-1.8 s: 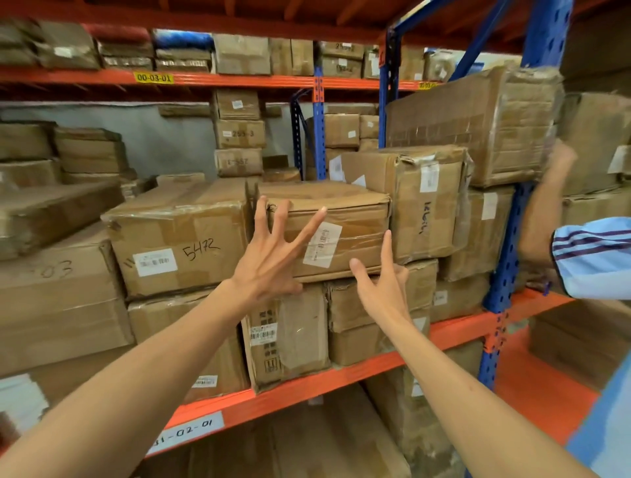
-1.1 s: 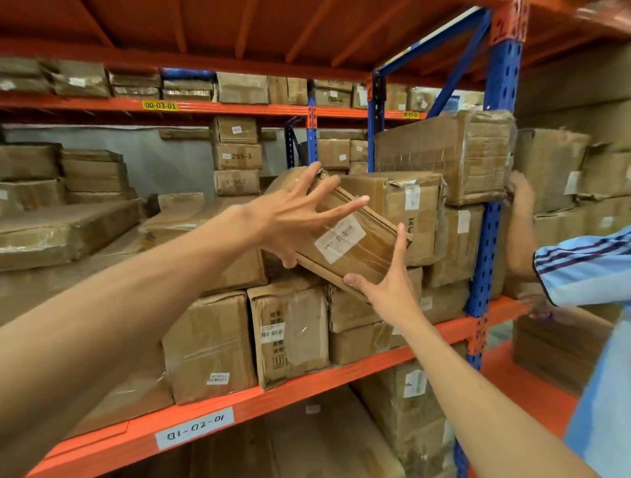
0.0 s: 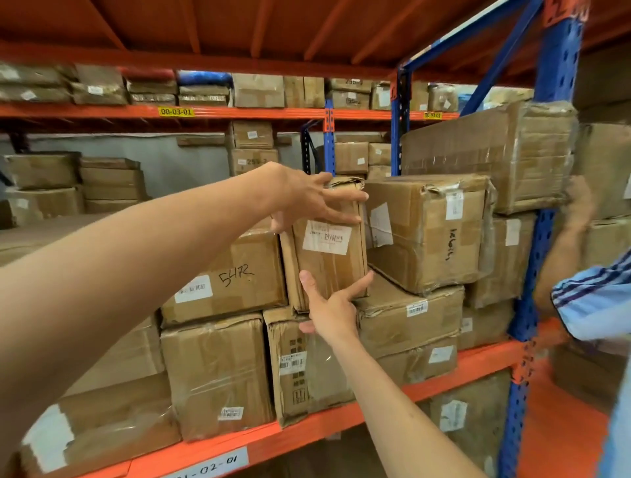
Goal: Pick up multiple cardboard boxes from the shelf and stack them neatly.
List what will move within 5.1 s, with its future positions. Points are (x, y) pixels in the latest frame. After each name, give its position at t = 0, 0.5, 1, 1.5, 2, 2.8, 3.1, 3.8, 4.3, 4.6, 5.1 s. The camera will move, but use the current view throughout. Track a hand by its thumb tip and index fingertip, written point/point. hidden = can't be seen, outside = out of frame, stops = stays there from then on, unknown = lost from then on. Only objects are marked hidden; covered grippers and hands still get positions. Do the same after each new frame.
cardboard box with slanted barcode label: (325, 246) (330, 246) (333, 245) (331, 246) (331, 240) (262, 129) (200, 167) (203, 170) (203, 167) (199, 165) (199, 165)
left hand: (265, 232)/(358, 218) (271, 235)/(350, 200) (272, 245)/(330, 194) (303, 233)/(309, 172) (333, 235)/(313, 177) (258, 105)/(239, 45) (189, 150)/(163, 92) (192, 152)/(172, 88) (183, 156)/(168, 78) (238, 122)/(220, 50) (439, 208)/(428, 157)
right hand: (305, 269)/(372, 270) (326, 287)/(376, 271) (336, 285)/(368, 263) (331, 282)/(377, 226) (327, 302)/(368, 226) (253, 202)/(305, 106) (204, 227)/(238, 142) (202, 228)/(242, 153) (218, 223)/(239, 160) (272, 210)/(295, 168) (462, 249)/(494, 242)

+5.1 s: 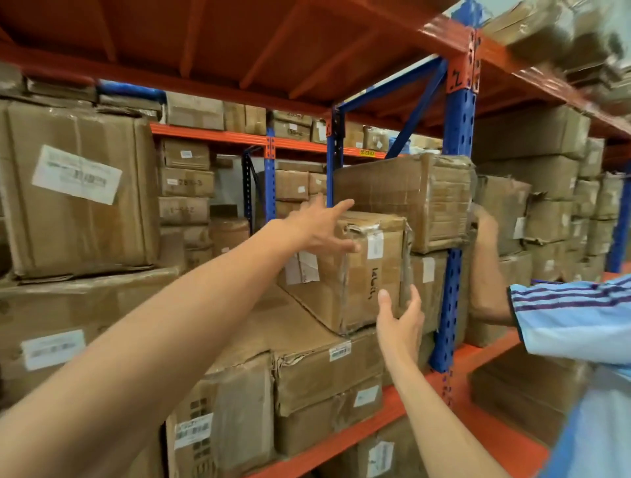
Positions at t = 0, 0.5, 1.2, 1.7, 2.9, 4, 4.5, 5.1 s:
cardboard box with slanted barcode label: (81, 189) (81, 189) (81, 189) (81, 189) (81, 189) (81, 189) (81, 189) (94, 193)
cardboard box marked "lebih": (353, 273) (346, 267) (273, 293) (258, 292) (262, 292) (322, 286) (336, 287) (336, 287)
left hand: (361, 248)/(352, 197) (359, 259)/(359, 208) (267, 330)/(195, 266) (225, 304)/(220, 274) (243, 325)/(224, 258) (322, 316)/(310, 264) (265, 203)/(239, 150) (89, 166)/(47, 84)
right hand: (383, 289)/(413, 281) (359, 286)/(400, 266) (299, 324)/(296, 263) (289, 332)/(284, 262) (281, 336)/(290, 251) (353, 321)/(352, 257) (300, 261)/(320, 206) (63, 265)/(167, 190)

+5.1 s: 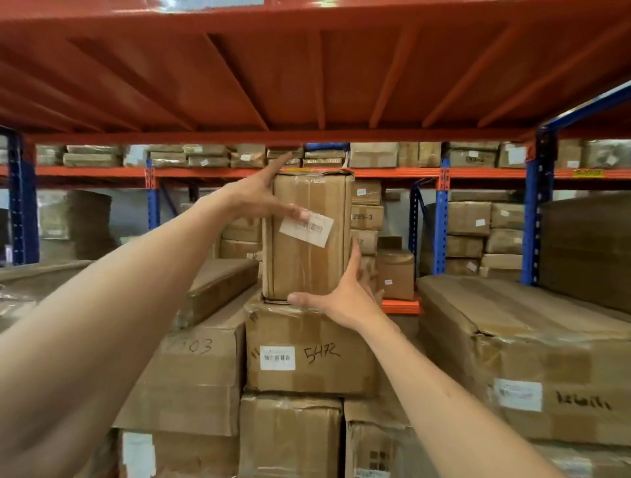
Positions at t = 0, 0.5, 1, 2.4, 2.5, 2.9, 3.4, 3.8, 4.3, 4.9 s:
cardboard box with slanted barcode label: (308, 237) (368, 220) (454, 255) (424, 325) (425, 328) (414, 306) stops
cardboard box marked "lebih": (537, 365) (537, 365) (537, 365) (537, 365) (537, 365) (537, 365) (539, 363) (548, 366) (591, 386) (591, 386)
long taped cardboard box marked 582: (590, 251) (590, 251) (590, 251) (590, 251) (590, 251) (590, 251) (590, 251) (590, 251) (590, 251) outside
left hand: (311, 218)/(291, 159) (382, 203)/(373, 145) (488, 234)/(464, 172) (442, 317)/(419, 261) (442, 318)/(416, 258) (545, 379)/(540, 274) (527, 382)/(542, 322) (533, 385)/(537, 324) outside outside
right hand: (287, 294)/(360, 234) (329, 283)/(420, 233) (433, 325)/(524, 268) (424, 397)/(442, 329) (435, 387)/(455, 323) (548, 339)/(572, 306) (573, 385)/(622, 333) (586, 390)/(623, 333) outside outside

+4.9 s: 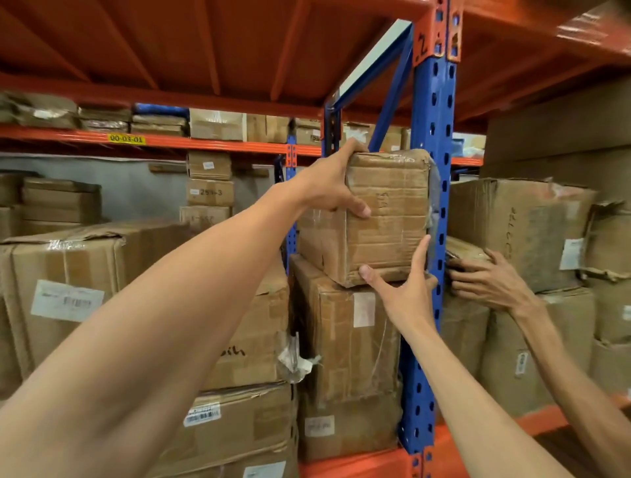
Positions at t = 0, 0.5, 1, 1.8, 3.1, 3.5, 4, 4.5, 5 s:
long taped cardboard box marked 582: (375, 217) (297, 191) (211, 234) (204, 238) stops
cardboard box with small white label: (350, 335) (350, 335) (350, 335) (350, 335) (359, 312) (353, 323) (359, 326) (354, 295) (346, 344)
left hand: (370, 216)/(367, 159) (274, 212)/(233, 173) (178, 254)/(116, 167) (267, 288)/(269, 201) (341, 326)/(326, 265) (336, 340)/(305, 293) (341, 349)/(324, 255) (337, 321)/(301, 306) (311, 346)/(308, 339)
right hand: (359, 264)/(434, 231) (312, 254)/(340, 179) (267, 267)/(231, 199) (332, 246)/(350, 200) (360, 334)/(405, 296) (354, 350)/(397, 305) (356, 356)/(411, 313) (359, 312)/(392, 251) (359, 365)/(378, 300)

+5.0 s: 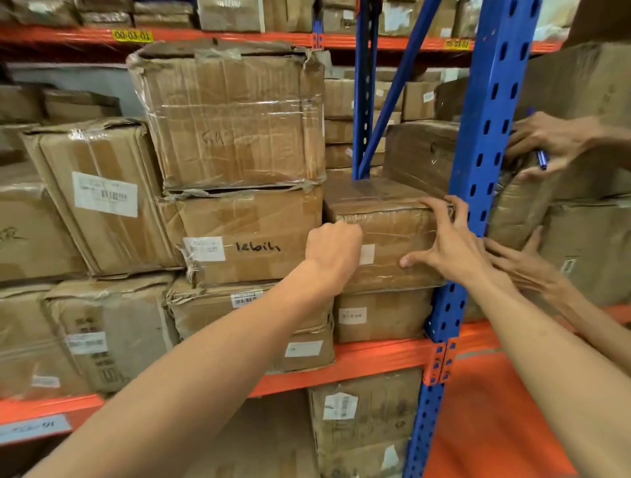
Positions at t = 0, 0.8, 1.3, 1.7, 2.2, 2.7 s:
cardboard box with slanted barcode label: (104, 197) (104, 197) (104, 197) (104, 197) (87, 211) (95, 210)
long taped cardboard box marked 582: (233, 118) (233, 118) (255, 121) (265, 122) stops
cardboard box with small white label: (385, 241) (363, 227) stops
left hand: (347, 245)/(344, 239) (294, 160)/(290, 115) (221, 139)/(188, 95) (40, 99)/(51, 112) (48, 131)/(57, 131) (64, 189)/(35, 128)
right hand: (394, 264)/(419, 201) (339, 209)/(379, 154) (314, 158)/(333, 145) (137, 148)/(135, 95) (116, 201)/(113, 120) (116, 183)/(111, 115)

